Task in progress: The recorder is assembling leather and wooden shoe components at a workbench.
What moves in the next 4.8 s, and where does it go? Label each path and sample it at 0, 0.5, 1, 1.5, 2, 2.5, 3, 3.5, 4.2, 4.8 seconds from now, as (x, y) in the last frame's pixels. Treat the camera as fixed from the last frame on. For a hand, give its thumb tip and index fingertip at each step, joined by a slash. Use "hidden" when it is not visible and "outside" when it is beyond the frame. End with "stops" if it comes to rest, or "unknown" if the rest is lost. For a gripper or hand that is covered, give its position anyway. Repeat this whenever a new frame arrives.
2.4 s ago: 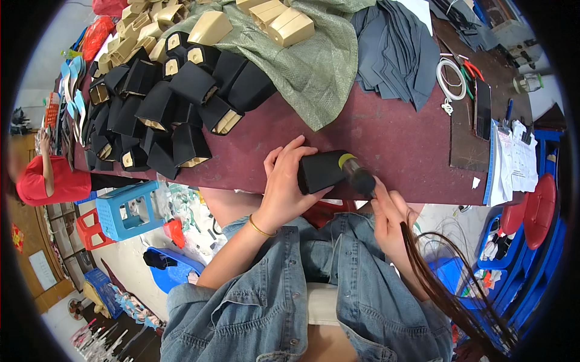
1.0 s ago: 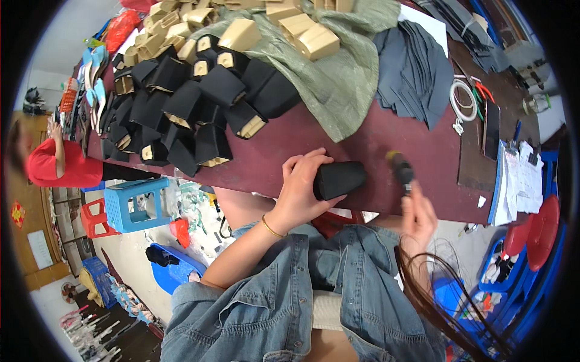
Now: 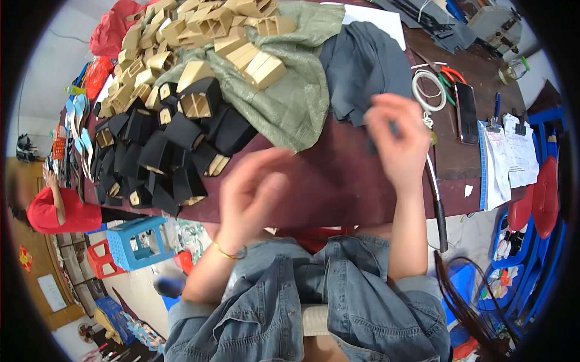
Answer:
tan block heel: hidden hidden outside (252, 6) (285, 179) (283, 200) (278, 200) (261, 196) (282, 221) (279, 212)
black curved leather piece: (379, 131) (280, 190) (320, 77) (319, 83) (339, 124) (366, 196) (355, 198) (321, 196) (300, 241) (306, 222)
left hand: (285, 182)/(282, 149) (243, 178)/(274, 161) (221, 27)/(217, 18) outside (256, 175)/(267, 149) (244, 188)/(281, 169) (237, 189)/(277, 171) (296, 213)/(256, 167) (272, 251)/(292, 185) (298, 242)/(283, 183)
right hand: (373, 116)/(377, 113) (321, 151)/(318, 123) (326, 70)/(332, 57) (305, 76)/(306, 75) (313, 134)/(299, 122) (325, 197)/(323, 195) (310, 195)/(308, 192) (373, 182)/(375, 163) (302, 155)/(301, 174) (304, 167)/(326, 177)

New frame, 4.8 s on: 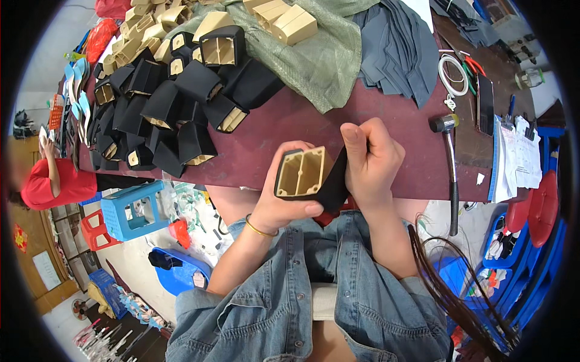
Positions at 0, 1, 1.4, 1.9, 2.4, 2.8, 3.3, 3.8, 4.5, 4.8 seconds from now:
tan block heel: (304, 175) (326, 166) (328, 167) (313, 164) (320, 172) (315, 174) (309, 180) (325, 173) (331, 167) (329, 169)
black curved leather piece: (332, 188) (328, 155) (328, 159) (336, 171) (324, 193) (320, 188) (308, 199) (334, 177) (330, 184) (333, 185)
left hand: (323, 210)/(306, 145) (311, 178)/(303, 171) (328, 175)/(329, 142) (314, 184)/(309, 134) (320, 187)/(310, 150) (308, 171)/(315, 151) (281, 163)/(315, 153) (323, 175)/(308, 132) (330, 167)/(336, 146) (333, 170)/(331, 140)
right hand: (336, 126)/(356, 141) (326, 173)/(334, 166) (341, 170)/(353, 150) (313, 195)/(340, 141) (333, 171)/(315, 145) (309, 221)/(316, 156) (308, 212)/(305, 152) (326, 193)/(328, 151) (334, 165)/(334, 129) (342, 148)/(344, 150)

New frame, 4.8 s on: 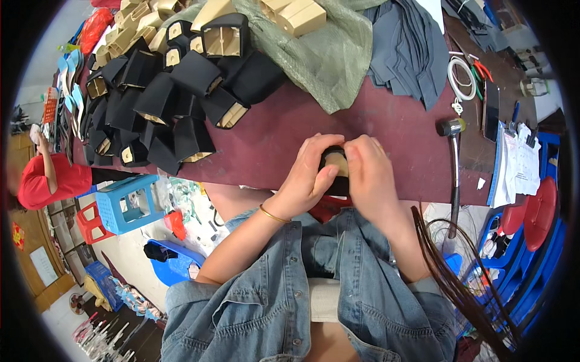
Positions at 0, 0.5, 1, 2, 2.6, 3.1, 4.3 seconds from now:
tan block heel: (334, 169) (336, 167) (322, 115) (150, 62) stops
black curved leather piece: (337, 186) (331, 181) (316, 117) (164, 54) stops
tan block heel: hidden hidden hidden outside outside (325, 122) (295, 156)
black curved leather piece: hidden hidden hidden (380, 74) (372, 52) (390, 78) (348, 147)
left hand: (338, 170)/(337, 139) (330, 178)/(312, 117) (321, 139)/(305, 89) (354, 20)/(382, 32) outside (316, 126)/(320, 101) (326, 157)/(290, 129)
right hand: (349, 148)/(351, 150) (340, 176)/(333, 153) (382, 170)/(401, 117) (416, 86)/(398, 64) (367, 62)/(365, 33) (389, 92)/(380, 72) (364, 146)/(364, 142)

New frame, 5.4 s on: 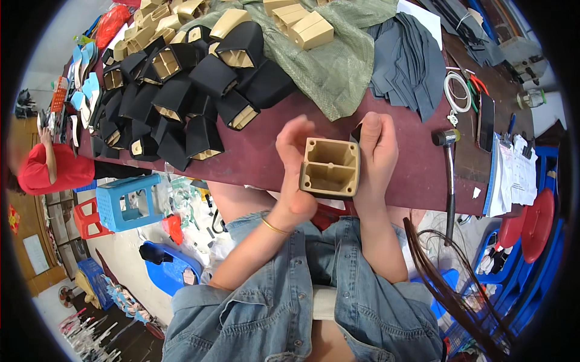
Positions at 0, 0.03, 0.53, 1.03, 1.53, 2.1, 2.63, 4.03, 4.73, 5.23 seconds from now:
tan block heel: (330, 167) (327, 167) (311, 167) (319, 171) (323, 165) (324, 167) (311, 158) (311, 171) (335, 153) (327, 144)
black curved leather piece: (357, 145) (355, 145) (340, 181) (345, 172) (324, 155) (323, 160) (328, 164) (306, 191) (334, 154) (327, 172)
left hand: (294, 210)/(305, 122) (299, 208)/(294, 126) (326, 198)/(316, 137) (275, 158)/(322, 134) (308, 178)/(301, 173) (324, 173)/(326, 145) (317, 177)/(306, 139) (271, 158)/(319, 149) (324, 159)/(323, 123) (327, 152)/(323, 128)
right hand: (370, 114)/(360, 130) (372, 112)/(363, 126) (345, 116)/(359, 137) (350, 163)/(355, 158) (321, 176)/(328, 167) (337, 172)/(353, 152) (315, 186)/(333, 137) (307, 206)/(319, 143) (332, 170)/(367, 113) (335, 145)/(338, 111)

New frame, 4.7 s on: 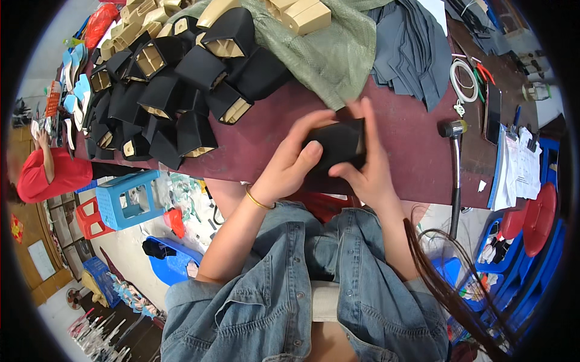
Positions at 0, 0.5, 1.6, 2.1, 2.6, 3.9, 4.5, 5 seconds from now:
tan block heel: (337, 148) (331, 141) (330, 154) (330, 167) (262, 76) (178, 40) stops
black curved leather piece: (336, 148) (330, 169) (322, 148) (330, 167) (262, 76) (193, 32) stops
black curved leather piece: hidden hidden hidden hidden hidden (383, 55) (407, 64) (397, 63)
left hand: (325, 154)/(324, 113) (329, 145)/(324, 118) (326, 165)/(312, 106) (328, 199)/(327, 131) (269, 101)/(238, 53) (374, 7)/(374, 26) outside outside
right hand: (334, 165)/(372, 103) (337, 138)/(341, 100) (332, 165)/(327, 141) (341, 200)/(345, 144) (370, 140)/(369, 132) (391, 85)/(378, 56) (407, 79)/(393, 66) (406, 64)/(395, 52)

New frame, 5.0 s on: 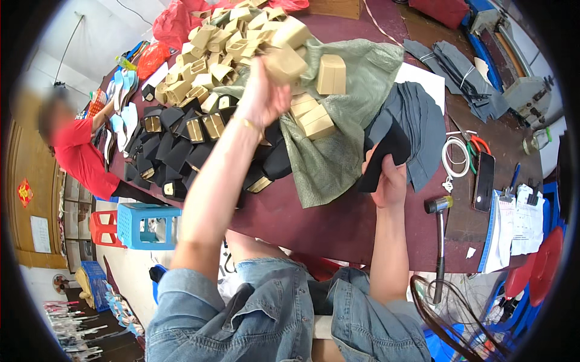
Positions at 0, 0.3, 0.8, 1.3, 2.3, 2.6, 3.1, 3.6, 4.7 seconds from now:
tan block heel: (284, 65) (331, 217) (343, 248) (315, 237) (289, 223) (275, 221) (291, 229) (311, 234) (317, 236)
black curved leather piece: (384, 152) (389, 157) (387, 179) (405, 216) (360, 227) (335, 222) (328, 236) (347, 229) (322, 225)
left hand: (274, 53)/(295, 69) (335, 202)/(325, 200) (341, 274)/(336, 210) (315, 234)/(314, 206) (298, 217)/(299, 206) (306, 239)/(276, 197) (296, 256)/(295, 206) (290, 255)/(299, 194) (307, 250)/(304, 232)
right hand: (391, 153)/(384, 143) (384, 173)/(329, 176) (400, 195)/(365, 224) (411, 216)/(406, 194) (327, 222)/(332, 216) (375, 216)/(385, 205) (367, 188)/(358, 195) (363, 205)/(356, 209) (322, 248)/(327, 238)

